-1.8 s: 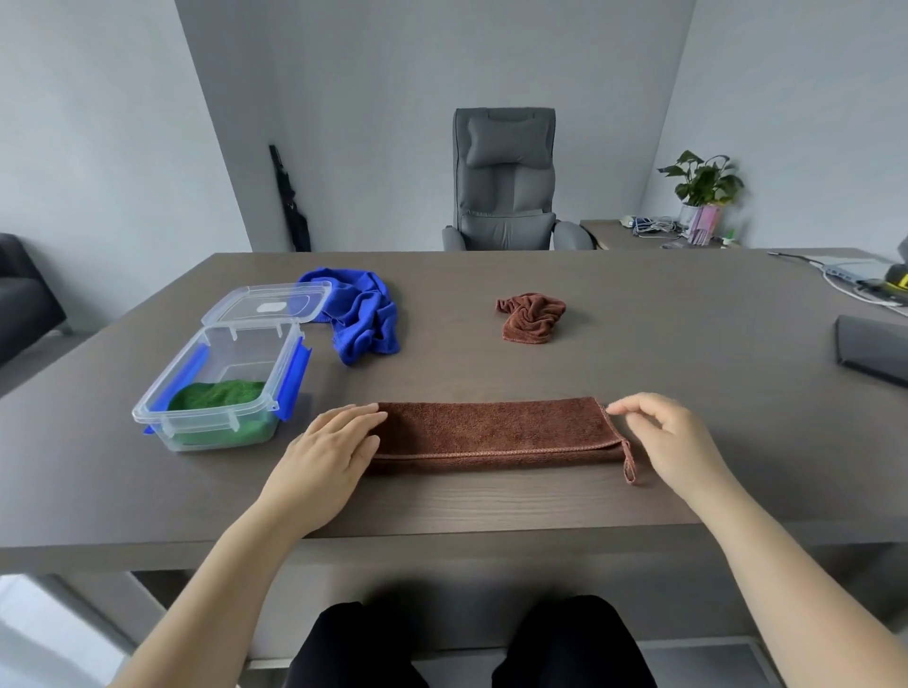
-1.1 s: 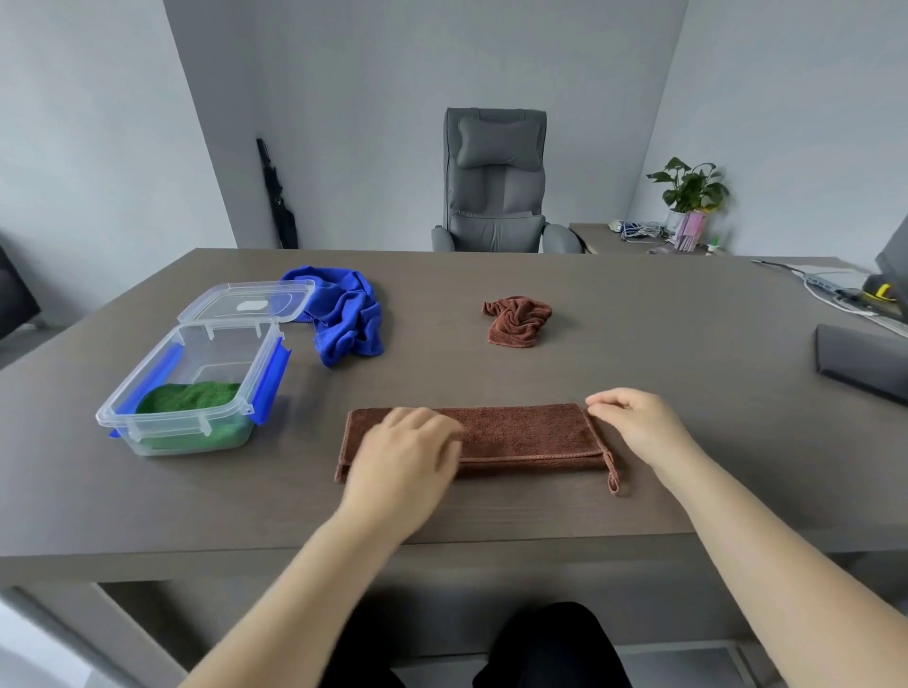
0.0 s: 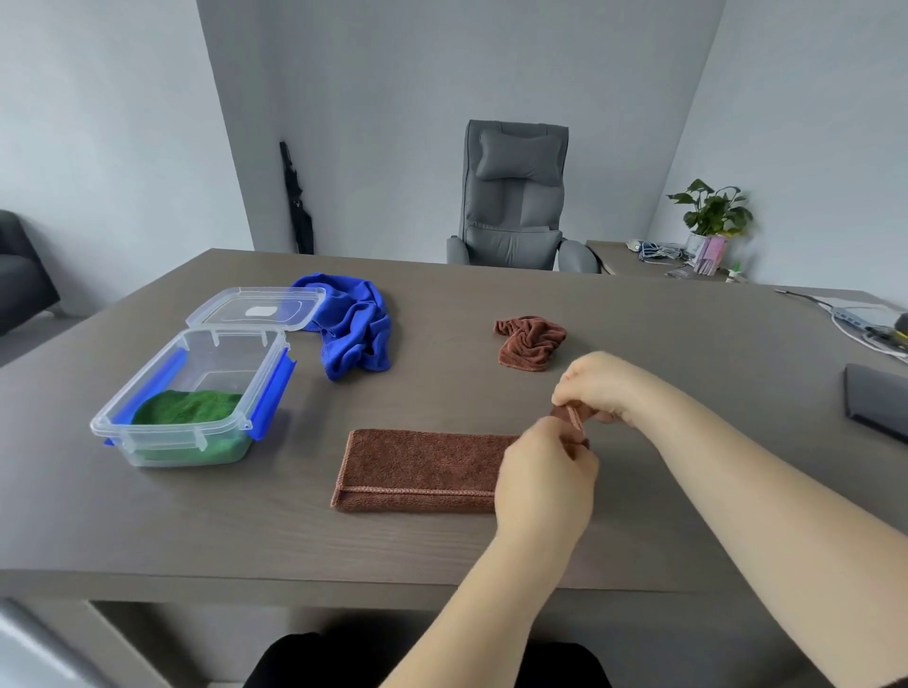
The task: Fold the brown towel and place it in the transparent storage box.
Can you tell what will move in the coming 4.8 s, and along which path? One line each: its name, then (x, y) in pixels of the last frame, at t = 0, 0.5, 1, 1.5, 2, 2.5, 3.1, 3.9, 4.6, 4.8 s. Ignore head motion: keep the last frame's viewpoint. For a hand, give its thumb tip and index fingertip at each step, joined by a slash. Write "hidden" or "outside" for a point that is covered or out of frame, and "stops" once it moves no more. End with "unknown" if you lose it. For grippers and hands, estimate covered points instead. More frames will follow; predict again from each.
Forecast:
brown towel with hanging loop: (461, 471) (441, 468) (424, 464) (459, 469) (457, 498) (459, 508) (462, 476) (457, 476) (460, 450) (454, 444)
left hand: (578, 448)/(584, 437) (412, 487)/(422, 478) (473, 512)/(466, 500) (502, 579)/(472, 508) (426, 571)/(443, 493) (429, 562)/(451, 526) (426, 467)/(401, 494) (411, 433)/(386, 462) (414, 393)/(418, 419) (403, 382)/(413, 429)
right hand: (561, 402)/(560, 403) (440, 420)/(445, 421) (466, 407)/(468, 412) (522, 483)/(530, 491) (491, 523)/(511, 525) (481, 602)/(471, 514) (495, 456)/(507, 485) (488, 433)/(506, 449) (498, 402)/(499, 422) (495, 383)/(489, 411)

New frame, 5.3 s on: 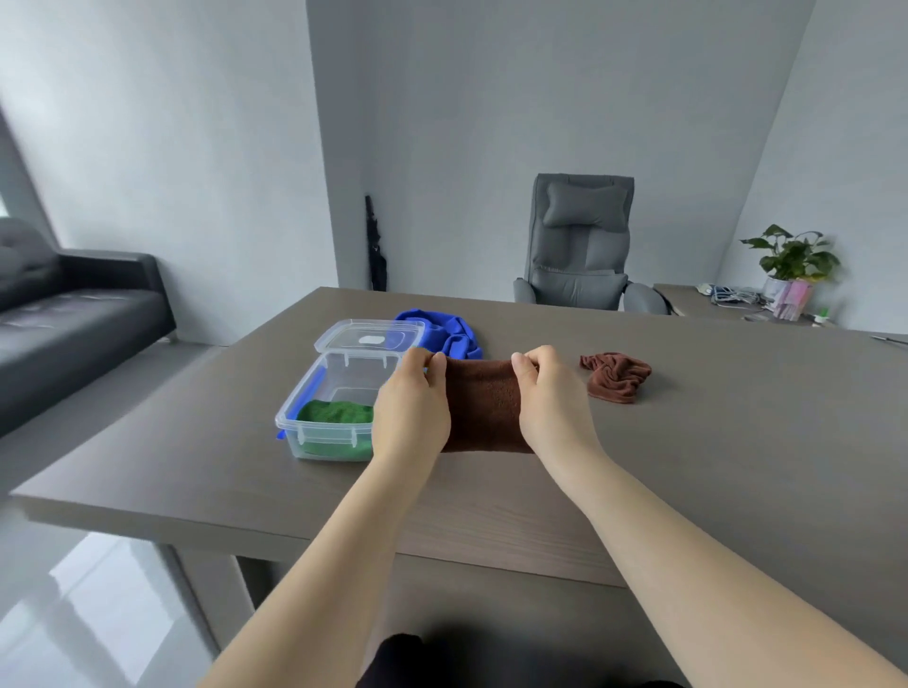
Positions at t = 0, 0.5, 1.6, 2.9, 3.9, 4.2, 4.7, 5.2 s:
brown towel with hanging loop: (482, 406) (363, 373) (354, 405) stops
left hand: (426, 349)/(429, 371) (321, 324)/(314, 343) (330, 388)/(333, 382) (420, 368)/(408, 348) (593, 393)/(593, 384) (594, 379)/(590, 383) (577, 339)/(578, 346) (547, 322)/(553, 323)
right hand: (518, 348)/(519, 366) (393, 325)/(405, 343) (384, 381)/(368, 372) (455, 359)/(469, 334) (629, 394)/(636, 388) (631, 384)/(631, 388) (592, 387)/(600, 375) (665, 370)/(660, 370)

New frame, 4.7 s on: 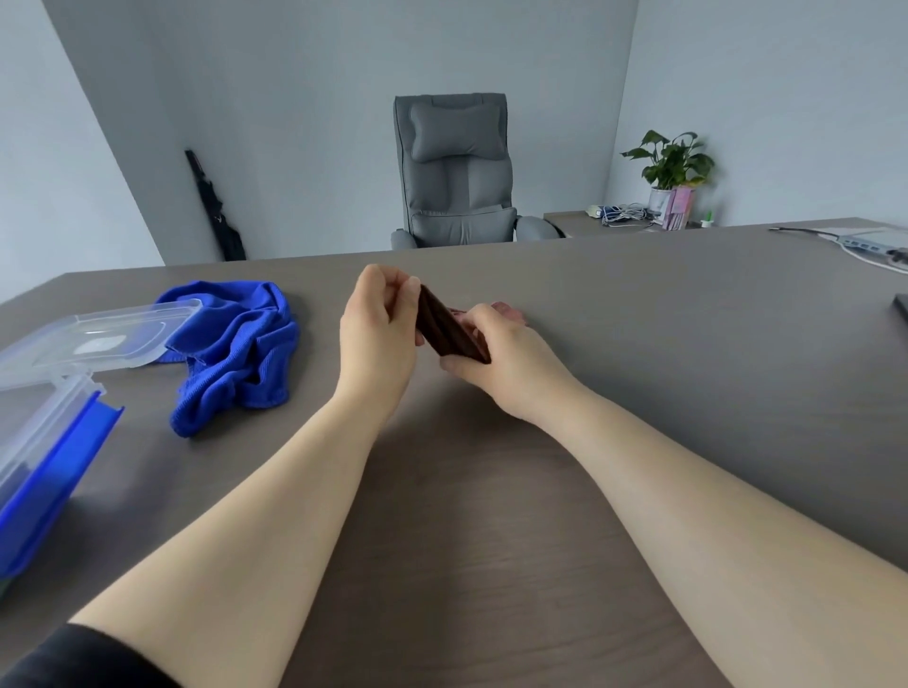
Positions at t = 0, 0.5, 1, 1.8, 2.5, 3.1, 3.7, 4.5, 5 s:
reddish-brown towel: (454, 329) (458, 320) (472, 316) (380, 334) (348, 238) (335, 499) outside (385, 605) (394, 566)
left hand: (404, 280)/(407, 292) (350, 258)/(359, 259) (380, 285)/(382, 279) outside (115, 91)/(114, 115) (154, 482)/(135, 508) outside (195, 505)/(202, 530) (245, 511)/(206, 523)
right hand: (445, 355)/(457, 333) (550, 306)/(545, 307) (579, 273)/(575, 299) outside/(690, 32) (522, 88)/(544, 111) (561, 467)/(601, 485) outside (581, 458)/(589, 473) (572, 457)/(602, 453)

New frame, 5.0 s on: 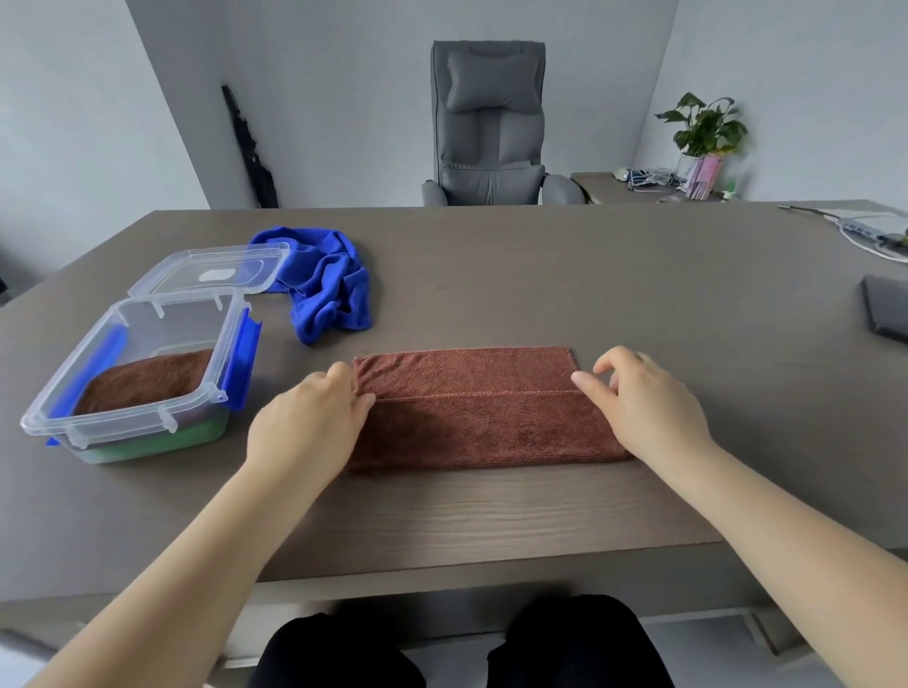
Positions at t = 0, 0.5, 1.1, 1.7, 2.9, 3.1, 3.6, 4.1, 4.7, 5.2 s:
reddish-brown towel: (480, 409) (479, 404) (480, 421) (491, 463) (510, 449) (510, 449) (525, 438) (486, 439) (416, 432) (382, 445)
left hand: (368, 389)/(343, 395) (356, 351)/(356, 355) (335, 360)/(344, 351) (319, 440)/(339, 443) (428, 418)/(438, 408) (590, 452)/(575, 447) (619, 445)/(618, 425) (614, 431)/(610, 414) (454, 422)/(463, 405) (391, 445)/(398, 430)
right hand: (580, 372)/(601, 374) (565, 348)/(562, 352) (608, 372)/(610, 370) (648, 435)/(632, 444) (612, 389)/(600, 381) (601, 381)/(595, 387) (592, 388)/(594, 394) (587, 386)/(592, 393) (464, 345)/(469, 345) (444, 357)/(451, 363)

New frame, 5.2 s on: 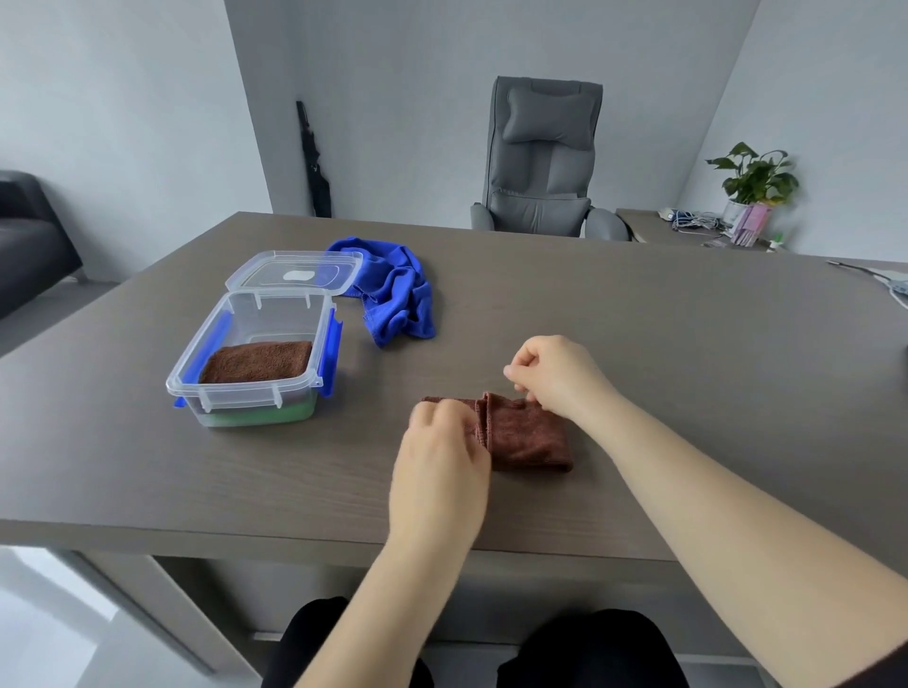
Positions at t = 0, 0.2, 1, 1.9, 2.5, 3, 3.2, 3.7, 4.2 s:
reddish-brown towel: (494, 431) (494, 431) (557, 446) (554, 405) (537, 398) (537, 398) (541, 392) (547, 376) (399, 337)
left hand: (464, 441)/(472, 428) (551, 479)/(549, 467) (513, 495)/(509, 464) (509, 371)/(490, 398) (503, 361)/(482, 384) (513, 365)/(493, 378) (517, 352)/(501, 359) (519, 341)/(523, 340) (361, 286)/(360, 288)
right hand: (509, 370)/(514, 376) (532, 406)/(529, 404) (550, 492)/(556, 427) (565, 399)/(557, 403) (563, 387)/(573, 374) (561, 387)/(558, 373) (565, 380)/(560, 369) (574, 341)/(546, 373) (429, 283)/(431, 304)

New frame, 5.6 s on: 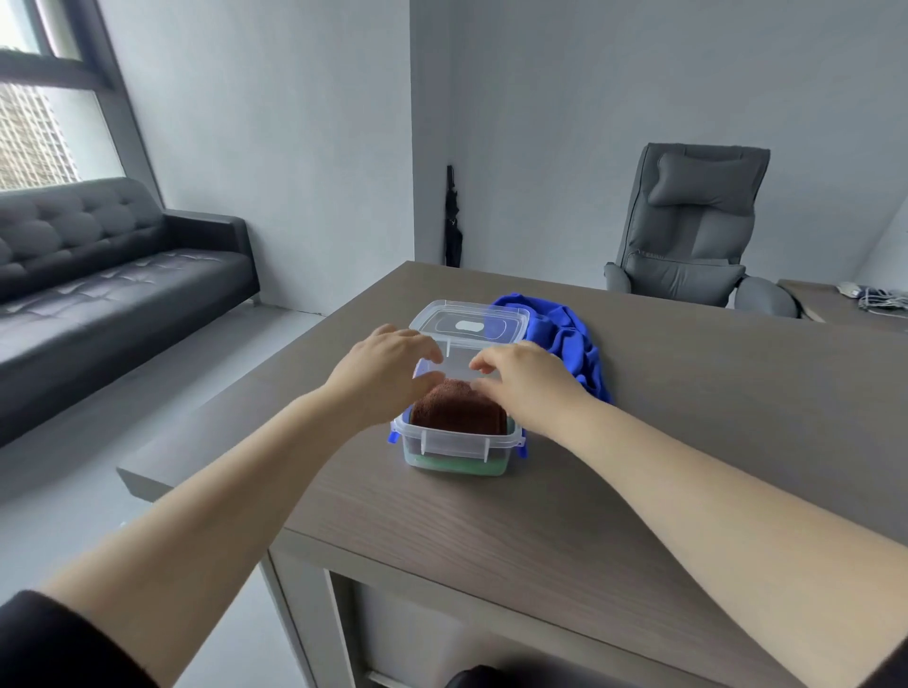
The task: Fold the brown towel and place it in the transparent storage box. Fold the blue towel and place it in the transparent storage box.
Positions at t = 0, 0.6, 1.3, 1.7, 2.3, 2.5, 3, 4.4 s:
blue towel: (560, 339) (560, 339) (560, 339) (560, 339) (560, 339) (560, 339) (561, 350) (658, 419)
left hand: (444, 371)/(439, 357) (435, 420)/(444, 388) (431, 424)/(446, 399) (493, 386)/(501, 386) (566, 402)/(578, 395) (586, 417)/(598, 402) (570, 400)/(561, 375) (676, 470)/(681, 472)
right hand: (470, 378)/(472, 365) (474, 425)/(482, 402) (470, 430)/(482, 405) (499, 403)/(497, 405) (591, 412)/(576, 413) (620, 422)/(610, 405) (602, 407)/(604, 384) (884, 449)/(879, 481)

